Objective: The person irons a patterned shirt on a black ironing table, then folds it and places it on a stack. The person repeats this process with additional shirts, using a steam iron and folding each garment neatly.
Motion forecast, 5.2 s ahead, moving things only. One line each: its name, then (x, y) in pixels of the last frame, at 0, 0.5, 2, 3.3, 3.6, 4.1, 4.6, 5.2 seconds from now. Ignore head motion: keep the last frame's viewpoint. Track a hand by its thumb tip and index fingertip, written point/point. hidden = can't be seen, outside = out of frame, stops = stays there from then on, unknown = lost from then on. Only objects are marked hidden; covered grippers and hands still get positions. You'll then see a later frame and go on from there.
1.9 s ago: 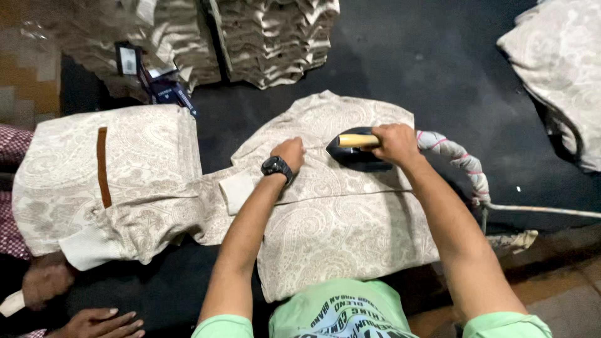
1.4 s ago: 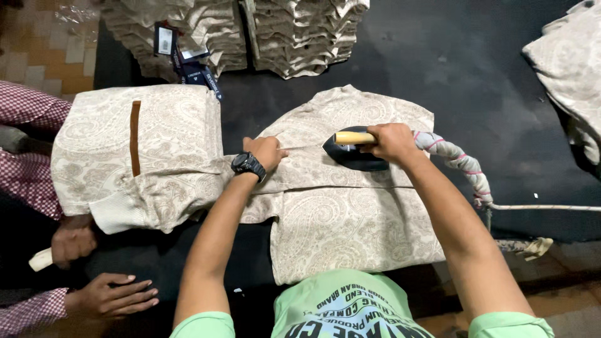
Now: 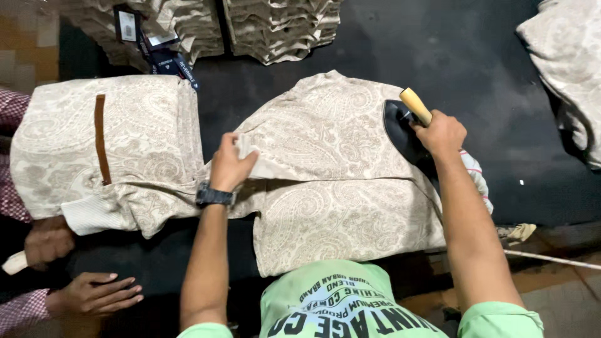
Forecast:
black steam iron with wooden handle: (409, 127) (398, 132) (401, 129) (313, 164) (302, 135) (346, 71) (349, 83) (335, 69)
left hand: (256, 152)/(235, 137) (306, 182)/(299, 171) (297, 189)/(296, 190) (295, 187)/(294, 187) (308, 192)/(302, 183) (310, 154)/(297, 142) (292, 79)/(289, 79) (276, 112)/(264, 103)
right hand: (411, 124)/(429, 121) (401, 131)/(419, 125) (373, 137)/(377, 130) (323, 169)/(326, 149) (315, 143)/(318, 122) (354, 70)/(364, 54) (358, 79)/(364, 69) (345, 66)/(355, 63)

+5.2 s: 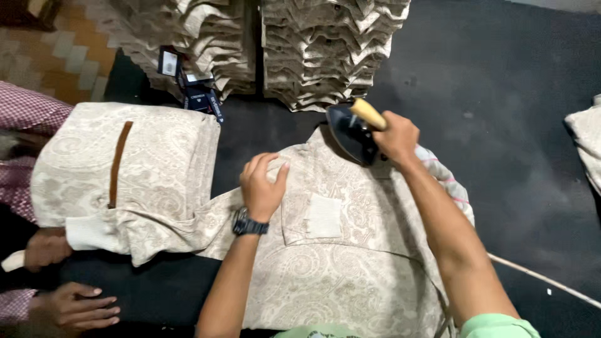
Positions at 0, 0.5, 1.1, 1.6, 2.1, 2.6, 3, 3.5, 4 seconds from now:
black steam iron with wooden handle: (357, 131) (475, 220) (502, 232) stops
beige paisley long-sleeved shirt: (338, 235) (336, 243) (337, 241) (324, 275) (343, 228) (342, 235) (340, 227) (338, 227) (337, 231)
left hand: (287, 166)/(277, 155) (148, 230)/(135, 245) (115, 233)/(119, 244) (57, 225)/(69, 220) (266, 192)/(275, 187) (241, 171)/(242, 168) (257, 174)/(252, 168) (258, 175)/(253, 172) (259, 174)/(248, 165)
right hand: (370, 126)/(382, 124) (477, 208)/(511, 187) (351, 224)/(377, 214) (344, 252)/(367, 222) (444, 248)/(423, 235) (483, 240)/(475, 215) (423, 217)/(418, 222) (423, 223)/(428, 226) (396, 219)/(403, 211)

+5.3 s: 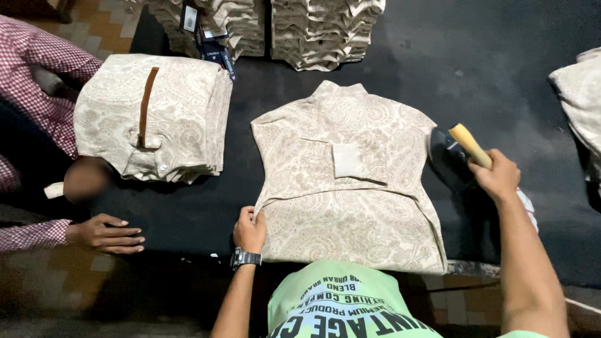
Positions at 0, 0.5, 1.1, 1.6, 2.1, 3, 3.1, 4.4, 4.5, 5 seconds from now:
black steam iron with wooden handle: (457, 158) (318, 159) (263, 132) (389, 173) (491, 172) (506, 162) stops
beige paisley long-sleeved shirt: (346, 180) (337, 191) (344, 187) (335, 185) (337, 186) (343, 179) (335, 182) (323, 179) (325, 182) (328, 183)
left hand: (262, 212)/(254, 211) (257, 210)/(252, 204) (259, 212)/(254, 209) (253, 209)/(249, 204) (248, 212)/(243, 209) (428, 175)/(417, 169) (419, 171)/(411, 165) (354, 247)/(343, 245) (355, 262)/(348, 256) (345, 259)/(338, 252)
right hand: (469, 162)/(481, 155) (326, 156)/(331, 145) (262, 134)/(272, 120) (388, 185)/(405, 165) (465, 173)/(489, 162) (432, 264)/(456, 269) (422, 274)/(433, 269) (382, 272)/(386, 272) (392, 271)/(396, 269) (386, 270)/(389, 271)

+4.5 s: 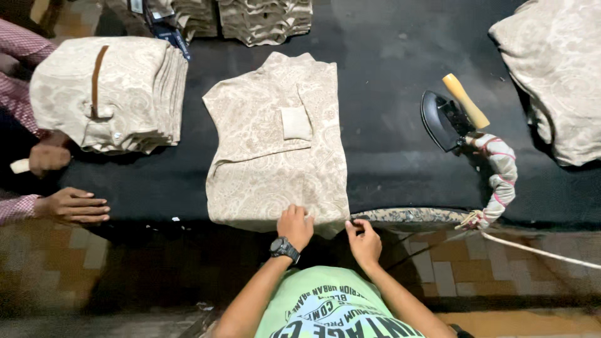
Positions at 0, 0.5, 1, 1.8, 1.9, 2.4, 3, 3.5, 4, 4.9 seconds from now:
beige paisley long-sleeved shirt: (279, 146) (283, 147) (272, 148) (273, 143) (269, 139) (284, 143) (297, 144) (295, 140) (294, 140) (300, 152)
left hand: (312, 217)/(305, 212) (303, 216)/(296, 210) (222, 218)/(206, 222) (223, 204)/(221, 210) (205, 161)/(201, 169) (244, 117)/(242, 118) (276, 111)/(272, 95) (266, 104)/(260, 90) (259, 222)/(254, 224) (267, 233)/(264, 232)
right hand: (348, 223)/(354, 223) (346, 225)/(350, 228) (299, 233)/(303, 231) (211, 226)/(224, 225) (216, 225)/(226, 225) (266, 237)/(263, 230) (313, 233)/(315, 228) (329, 214)/(340, 216) (343, 218)/(343, 220) (348, 226)/(349, 227)

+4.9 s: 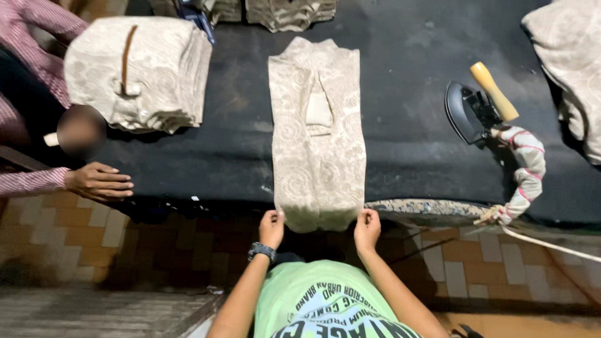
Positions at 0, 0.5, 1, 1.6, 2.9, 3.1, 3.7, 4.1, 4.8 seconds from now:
beige paisley long-sleeved shirt: (317, 136) (318, 142) (309, 127) (315, 133) (315, 133) (316, 133) (314, 133) (316, 132) (315, 137)
left hand: (283, 212)/(279, 212) (278, 214)/(274, 215) (306, 107)/(295, 93) (313, 99)/(311, 97) (274, 202)/(262, 195) (274, 202)/(264, 198) (288, 217)/(283, 215) (288, 219)/(282, 218) (292, 240)/(287, 237)
right hand: (361, 210)/(362, 211) (368, 214)/(371, 215) (315, 106)/(325, 90) (315, 96)/(318, 87) (360, 185)/(377, 175) (356, 209)/(371, 208) (330, 213)/(339, 216) (315, 210)/(321, 212) (338, 226)/(340, 219)

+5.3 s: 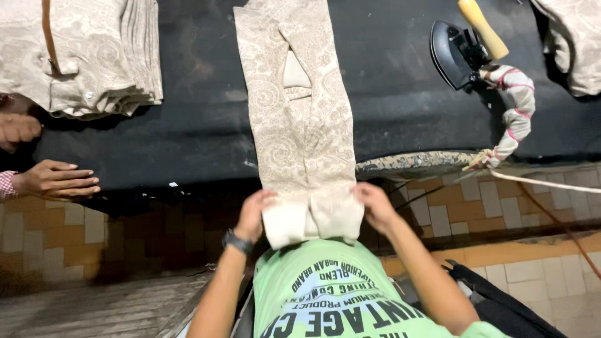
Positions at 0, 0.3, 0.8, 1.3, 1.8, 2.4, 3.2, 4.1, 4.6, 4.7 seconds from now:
beige paisley long-sleeved shirt: (302, 117) (298, 106) (308, 106) (308, 88) (303, 85) (294, 74) (304, 92) (300, 97) (300, 89) (302, 89)
left hand: (273, 201)/(275, 190) (262, 160)/(271, 170) (279, 208)/(285, 208) (247, 37)/(257, 39) (255, 41)/(258, 39) (259, 108)/(259, 117) (263, 101)/(261, 111) (247, 49)/(245, 55) (244, 59)/(241, 61) (246, 78)/(244, 81)
right hand: (355, 194)/(351, 192) (353, 164)/(347, 172) (371, 202)/(364, 200) (346, 27)/(342, 28) (325, 31)/(334, 24) (344, 94)/(342, 100) (346, 90)/(351, 93) (335, 35)/(339, 42) (352, 34)/(358, 35) (411, 38)/(418, 33)

